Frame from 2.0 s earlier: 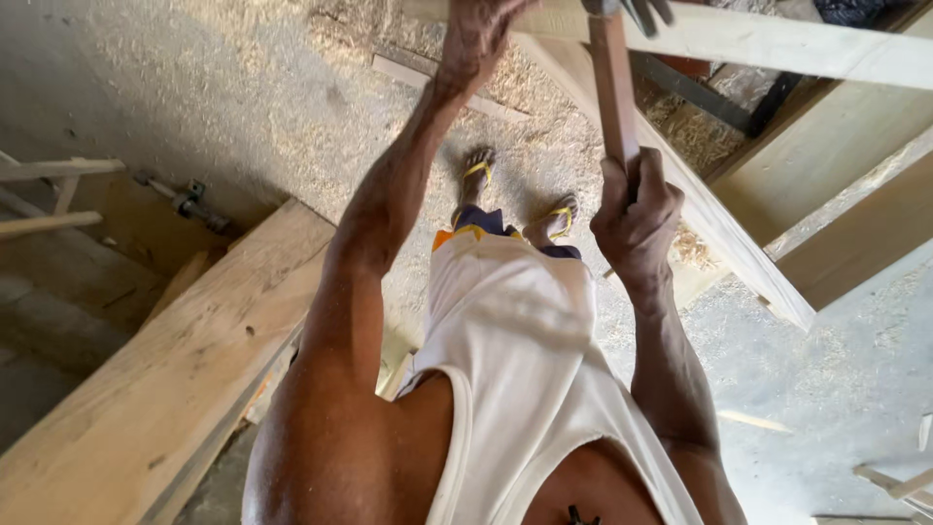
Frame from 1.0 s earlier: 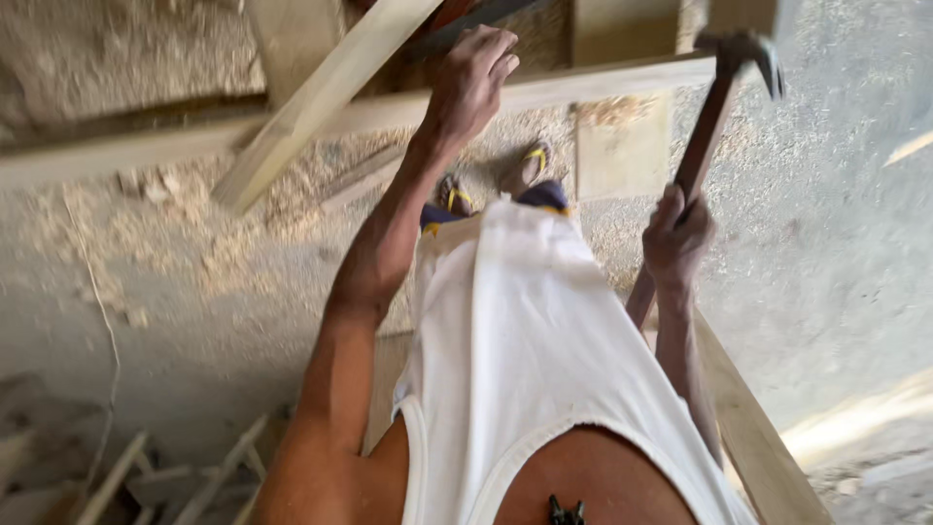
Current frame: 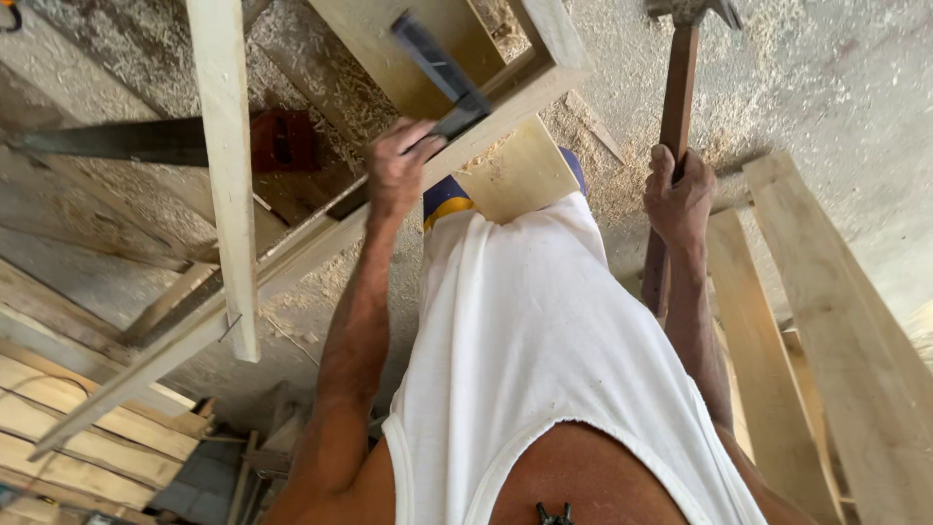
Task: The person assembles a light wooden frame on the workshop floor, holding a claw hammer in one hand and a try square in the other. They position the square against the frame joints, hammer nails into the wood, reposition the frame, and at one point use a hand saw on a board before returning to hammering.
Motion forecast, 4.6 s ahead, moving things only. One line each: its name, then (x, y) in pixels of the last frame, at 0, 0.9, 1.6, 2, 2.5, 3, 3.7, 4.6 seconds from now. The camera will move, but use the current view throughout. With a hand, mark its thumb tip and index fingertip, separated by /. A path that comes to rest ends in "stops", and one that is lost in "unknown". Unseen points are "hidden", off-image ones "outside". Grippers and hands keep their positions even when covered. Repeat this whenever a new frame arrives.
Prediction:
claw hammer with wooden handle: (675, 117) (672, 61) (696, 54) (686, 23) outside (280, 182) (99, 335) (354, 153)
black metal try square: (445, 128) (481, 106) (483, 98) (478, 95) (493, 80) (364, 275) (397, 424) (321, 285)
left hand: (434, 135)/(430, 123) (532, 82)/(538, 64) (541, 71)/(541, 62) (547, 65)/(544, 60) (573, 21)/(570, 34) (444, 194)/(429, 199) (390, 335)/(397, 332) (371, 233)/(369, 222)
right hand: (659, 147)/(663, 173) (653, 91)/(655, 123) (671, 93)/(670, 122) (664, 63)/(663, 93) outside/(661, 32) (322, 201)/(321, 182) (175, 374)/(161, 372) (384, 203)/(400, 196)

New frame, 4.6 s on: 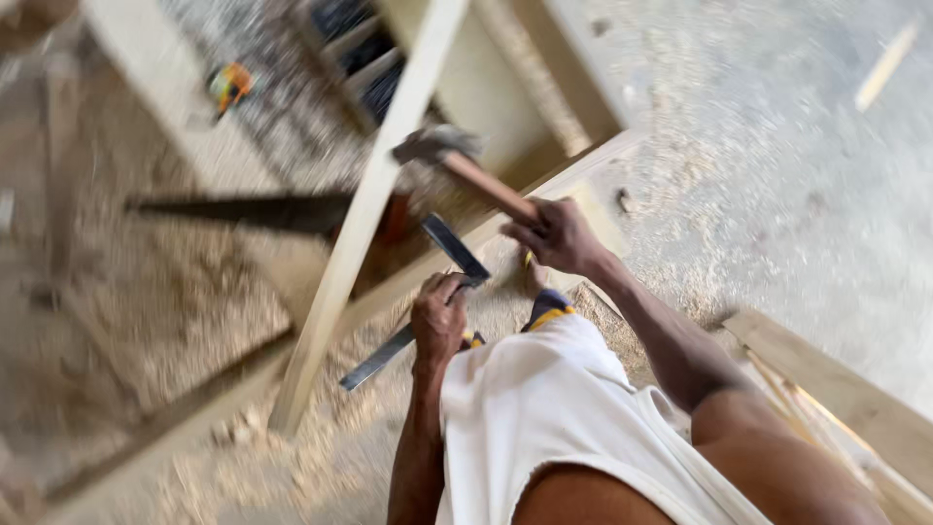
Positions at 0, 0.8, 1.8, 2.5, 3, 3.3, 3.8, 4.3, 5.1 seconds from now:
claw hammer with wooden handle: (493, 190) (691, 167) (673, 159) (692, 150) (670, 142) (683, 151) (689, 152) (678, 155) (679, 140)
black metal try square: (445, 299) (549, 179) (568, 173) (573, 167) (577, 161) (575, 159) (576, 167) (576, 168) (405, 199)
left hand: (467, 289)/(465, 280) (563, 180)/(561, 171) (589, 170)/(580, 167) (594, 161)/(584, 161) (595, 161)/(587, 153) (592, 162)/(585, 156) (598, 169)/(588, 158) (601, 171)/(596, 157) (433, 169)/(422, 139)
right hand: (509, 232)/(518, 232) (677, 196)/(691, 216) (660, 185)/(671, 206) (672, 176)/(678, 196) (655, 168)/(664, 190) (670, 177)/(676, 194) (669, 169)/(674, 186) (662, 170)/(668, 186) (662, 157)/(666, 170)

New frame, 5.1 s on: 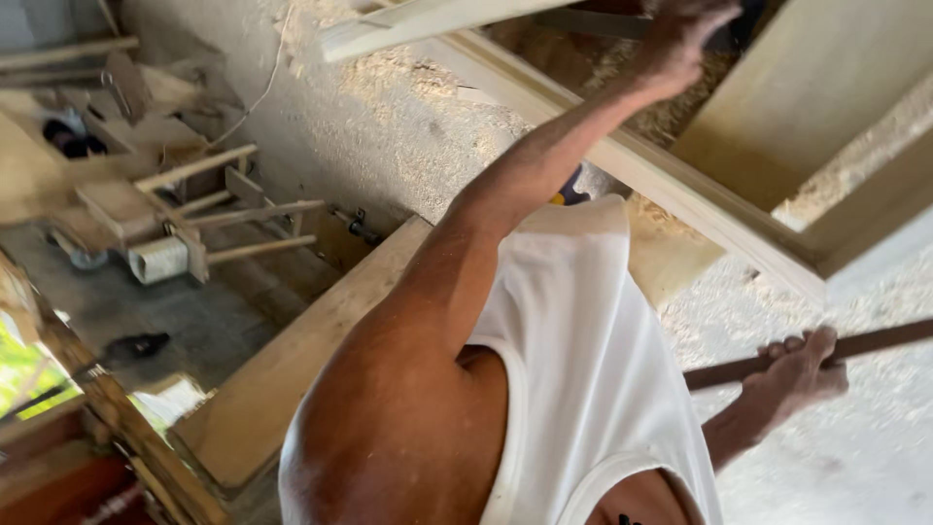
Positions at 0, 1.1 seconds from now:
claw hammer with wooden handle: (860, 344) (469, 121)
black metal try square: (641, 29) (539, 53)
left hand: (714, 34)/outside (419, 39)/outside
right hand: (824, 328)/(805, 335) (463, 165)/(476, 185)

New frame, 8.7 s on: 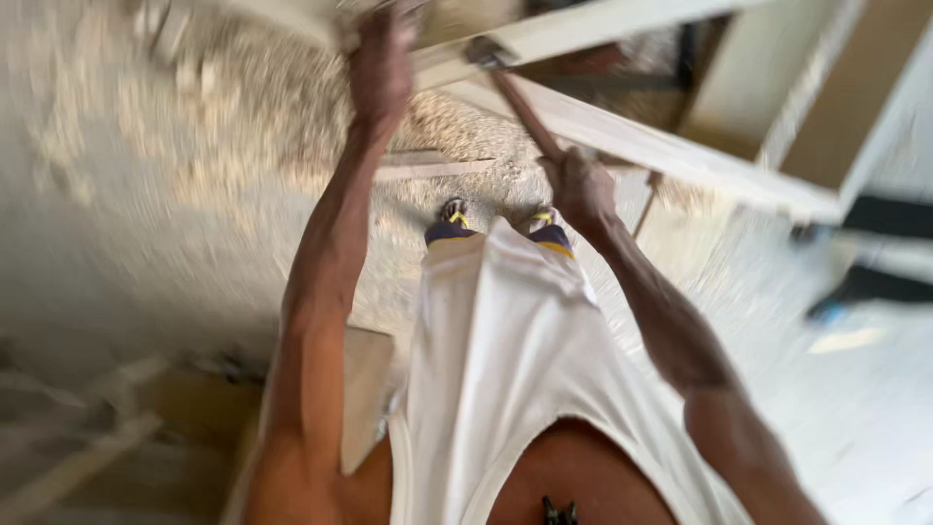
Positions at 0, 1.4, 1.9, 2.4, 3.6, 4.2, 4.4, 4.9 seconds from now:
claw hammer with wooden handle: (531, 122) (731, 310) (736, 299) (725, 293) (686, 296) (766, 285) (755, 285) (774, 261)
small metal nail: hidden hidden hidden hidden outside (796, 173) (759, 181) (759, 193)
left hand: (394, 39)/outside outside unknown
right hand: (550, 164)/(567, 177) (707, 304)/(706, 307) (717, 299)/(713, 299) (704, 286)/(701, 287) (667, 291)/(652, 304) (762, 289)/(737, 296) (754, 294)/(725, 305) (776, 283)/(752, 293)

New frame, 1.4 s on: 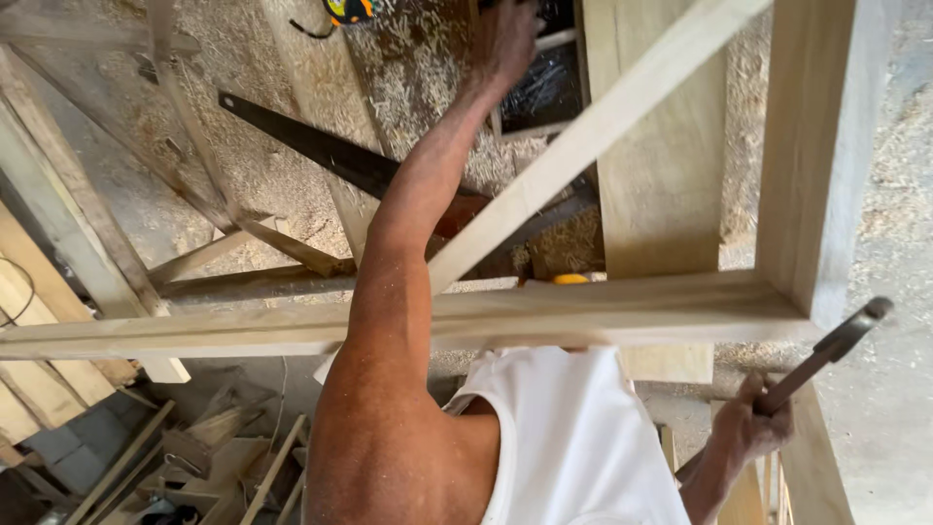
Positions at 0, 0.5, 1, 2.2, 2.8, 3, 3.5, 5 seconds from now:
claw hammer with wooden handle: (795, 379) (786, 375) (752, 384) (713, 385) (817, 360) (810, 354) (830, 319) (810, 344)
small metal nail: hidden hidden hidden (450, 4) (796, 226) (751, 242) (754, 260) (683, 248)
right hand: (757, 377)/(759, 380) (757, 380)/(753, 380) (718, 383)/(717, 382) (677, 392)/(668, 405) (800, 378)/(779, 379) (798, 379)/(775, 382) (835, 353)/(813, 361) (824, 366)/(809, 373)

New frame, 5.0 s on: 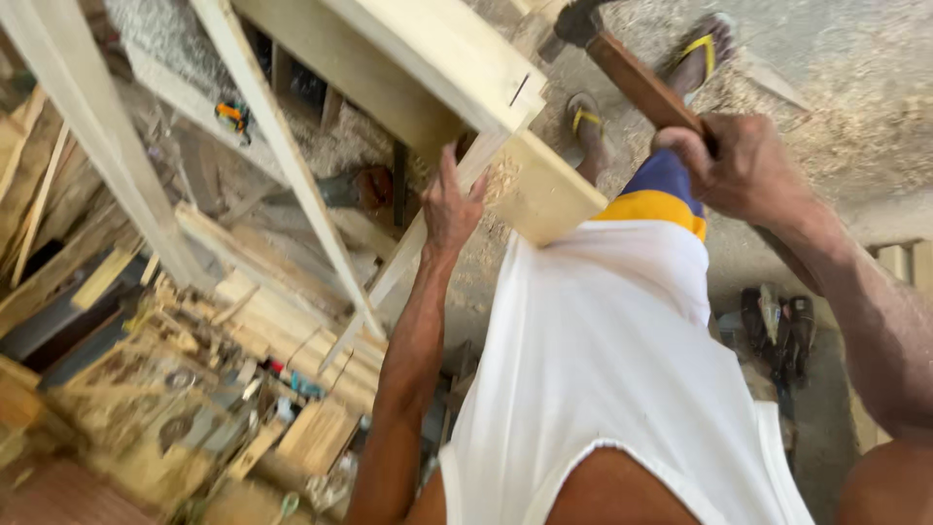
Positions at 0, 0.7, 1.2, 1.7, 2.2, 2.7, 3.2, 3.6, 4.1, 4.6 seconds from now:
claw hammer with wooden handle: (663, 109) (745, 152) (640, 138) (789, 138) (802, 136) (646, 134) (712, 144) (671, 218) (677, 189) (781, 71)
black metal try square: (399, 172) (399, 172) (399, 172) (399, 172) (399, 172) (399, 172) (399, 172) (395, 166) (456, 171) (466, 166)
left hand: (487, 174)/(448, 138) (487, 175)/(448, 143) (488, 172)/(451, 141) (490, 171)/(456, 139) (492, 170)/(456, 140) (504, 168)/(470, 134) (440, 122)/(410, 102) (421, 155)/(416, 149) (498, 136)/(500, 120) (518, 113)/(515, 115)
right hand: (688, 126)/(702, 139) (737, 97)/(733, 110) (685, 158)/(691, 164) (747, 104)/(743, 108) (794, 61)/(784, 73) (654, 166)/(684, 174) (675, 179)/(683, 207) (640, 236)/(636, 260) (648, 213)/(649, 239) (750, 101)/(744, 145)

